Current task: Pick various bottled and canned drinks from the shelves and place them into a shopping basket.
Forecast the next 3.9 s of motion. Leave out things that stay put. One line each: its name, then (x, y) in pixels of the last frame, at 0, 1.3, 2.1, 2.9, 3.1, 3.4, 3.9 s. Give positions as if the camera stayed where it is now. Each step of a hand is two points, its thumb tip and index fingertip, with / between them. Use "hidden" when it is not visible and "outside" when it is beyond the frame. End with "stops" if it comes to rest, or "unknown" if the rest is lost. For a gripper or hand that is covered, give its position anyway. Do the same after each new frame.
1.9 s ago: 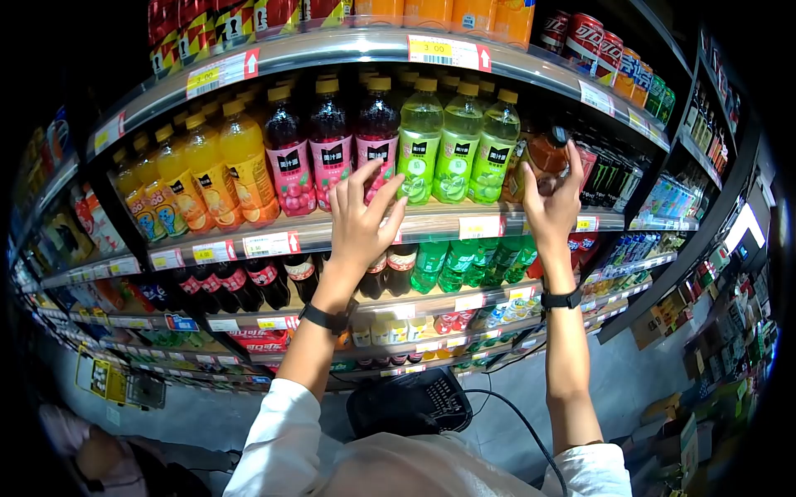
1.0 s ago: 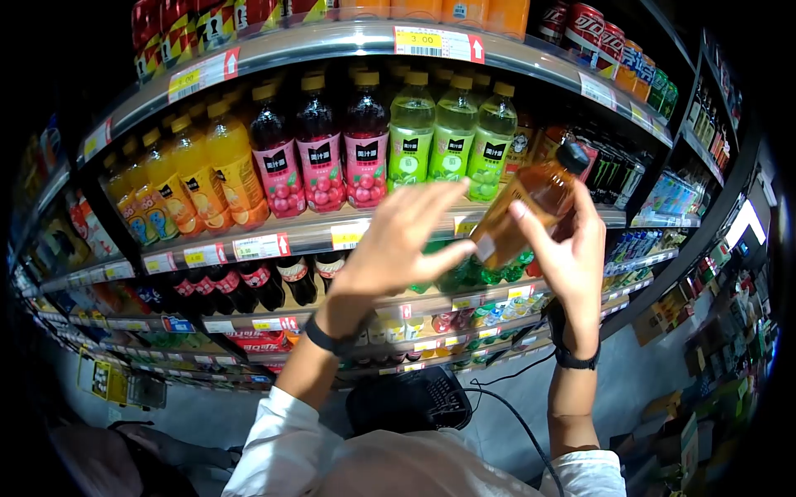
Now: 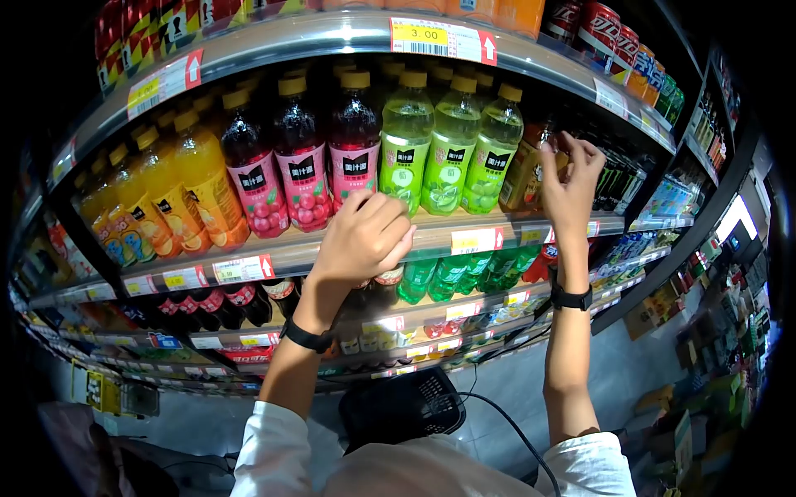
gold Predator drink bottle: hidden (602, 281) (594, 182) (560, 168) stops
pink Monster can: (592, 166) (592, 166) (592, 166) (592, 166) (592, 166) (596, 185) (657, 268)
left hand: (408, 228)/(400, 224) (597, 322)/(579, 285) (532, 229)/(542, 194) (530, 225)/(533, 200) (529, 223)/(533, 200) (529, 222)/(533, 200) (628, 286)/(610, 241)
right hand: (542, 144)/(565, 132) (617, 234)/(621, 229) (582, 189)/(613, 155) (557, 174)/(584, 134) (573, 171)/(605, 133) (587, 182)/(609, 163) (667, 238)/(666, 219)

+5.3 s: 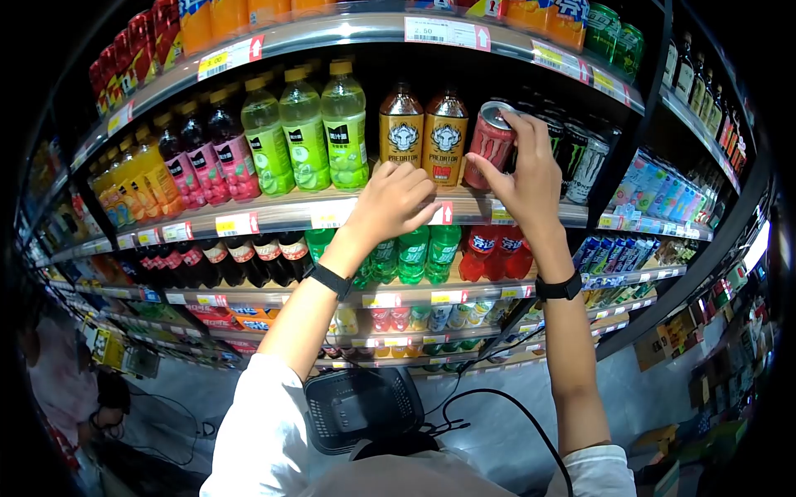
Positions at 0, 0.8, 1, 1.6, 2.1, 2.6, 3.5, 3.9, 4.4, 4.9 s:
black and green Monster can: (495, 130) (495, 130) (503, 148) (514, 215) (508, 206) (521, 134) (496, 150) hidden hidden hidden
left hand: (436, 201)/(428, 189) (433, 200)/(426, 190) (432, 200)/(428, 189) (511, 273)/(504, 204) (500, 264)/(506, 209) (469, 197)/(471, 158) (463, 195)/(471, 164) (460, 196)/(467, 163) (374, 317)/(375, 304) (325, 451)/(311, 451)
right hand: (475, 153)/(506, 112) (497, 136)/(513, 100) (505, 145)/(526, 113) (500, 178)/(534, 147) (525, 169)/(527, 146) (523, 141)/(550, 110) (511, 146)/(523, 111) (487, 246)/(496, 223) (460, 409)/(463, 403) (412, 418)/(420, 408)

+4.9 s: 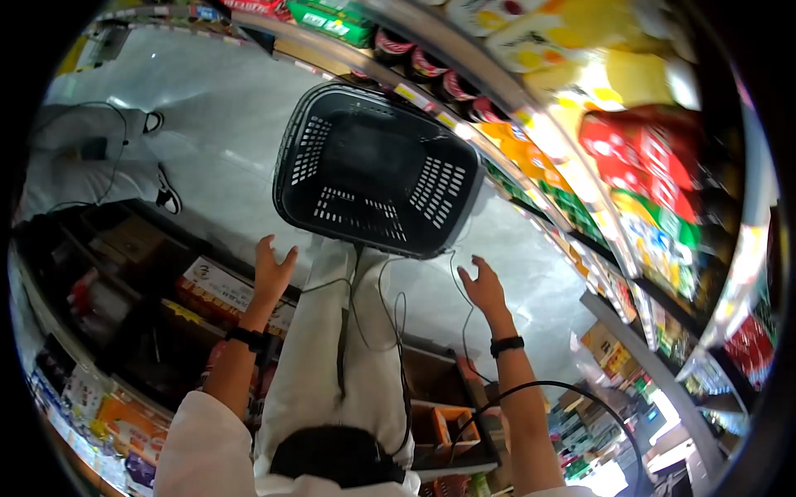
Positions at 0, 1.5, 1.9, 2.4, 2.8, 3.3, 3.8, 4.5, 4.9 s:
black plastic shopping basket: (377, 170) (351, 166) (367, 156) stops
left hand: (297, 243)/(273, 230) (274, 189)/(245, 179) (291, 176)/(263, 163) (302, 174)/(279, 169) (281, 215)/(277, 205) (588, 481)/(590, 416) unknown
right hand: (461, 264)/(476, 253) (426, 214)/(438, 219) (440, 212)/(452, 218) (451, 215)/(465, 218) (475, 319)/(485, 314) unknown

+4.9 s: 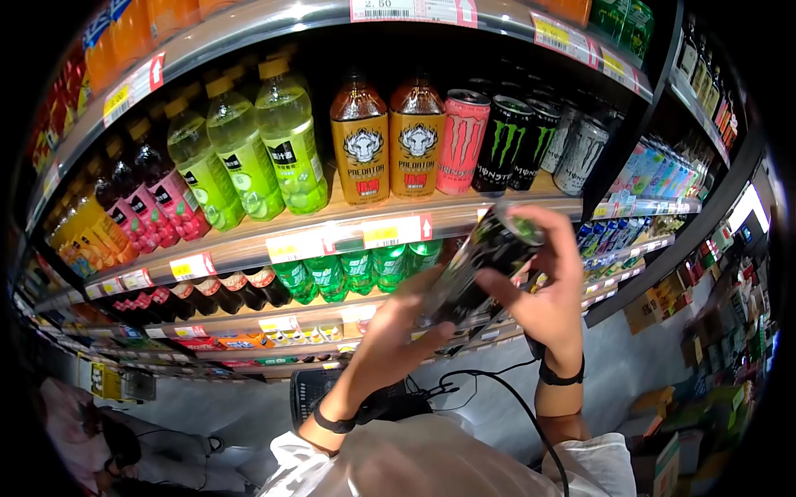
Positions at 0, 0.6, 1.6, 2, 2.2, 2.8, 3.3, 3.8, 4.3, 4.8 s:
black and green Monster can: (481, 273) (567, 153) hidden hidden hidden hidden hidden hidden hidden hidden
left hand: (446, 328)/(437, 280) (328, 359)/(326, 345) (214, 409)/(253, 421) (144, 440)/(170, 433) (185, 419)/(216, 426) (243, 420)/(250, 439) (193, 434)/(199, 446) (197, 434)/(201, 435) (204, 419)/(209, 421) (210, 409)/(214, 409)
right hand: (480, 270)/(516, 204) (563, 147)/(594, 123) (480, 357)/(486, 350) (466, 467)/(470, 467) (463, 467)/(465, 466) (465, 439)/(465, 439) (413, 489)/(415, 490) (420, 490)/(423, 490) (390, 426)/(396, 420) (354, 333)/(364, 309)

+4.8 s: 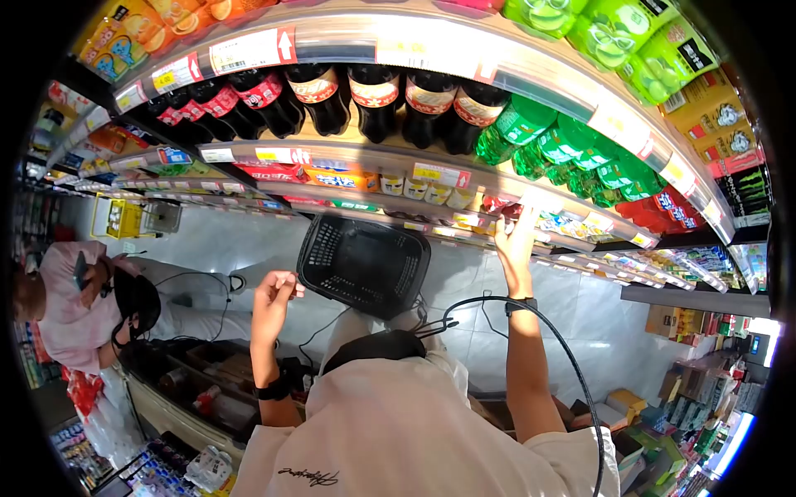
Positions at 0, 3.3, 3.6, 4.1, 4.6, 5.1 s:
left hand: (291, 273)/(295, 273) (146, 188)/(183, 143) (271, 210)/(286, 197) (304, 266)/(299, 260) (289, 267)/(287, 260) (291, 277)/(287, 273)

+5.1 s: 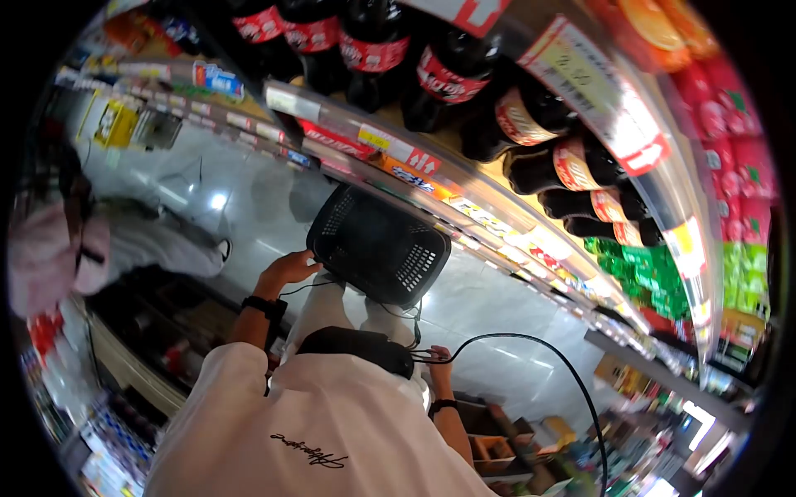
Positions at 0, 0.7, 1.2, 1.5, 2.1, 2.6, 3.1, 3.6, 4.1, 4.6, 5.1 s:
black plastic shopping basket: (378, 246) (372, 240) (350, 244) (323, 234) (288, 206) (274, 194) (281, 199) (264, 189) (274, 194) stops
left hand: (322, 264)/(312, 254) (321, 231)/(312, 214) (287, 245)/(280, 230) (259, 231)/(248, 230) (219, 206)/(211, 209) (201, 195)/(194, 198) (197, 197)/(190, 199) (126, 206)/(131, 210) (91, 147)/(94, 148) (81, 115)/(84, 117) (88, 108)/(90, 110)
right hand: (431, 346)/(431, 342) (434, 267)/(445, 258) (418, 253)/(438, 250) (385, 239)/(394, 243) (333, 195)/(346, 193) (306, 177)/(318, 173) (290, 191)/(301, 201) (191, 181)/(191, 193) (159, 166)/(158, 178) (141, 115)/(142, 118) (100, 152)/(102, 155)

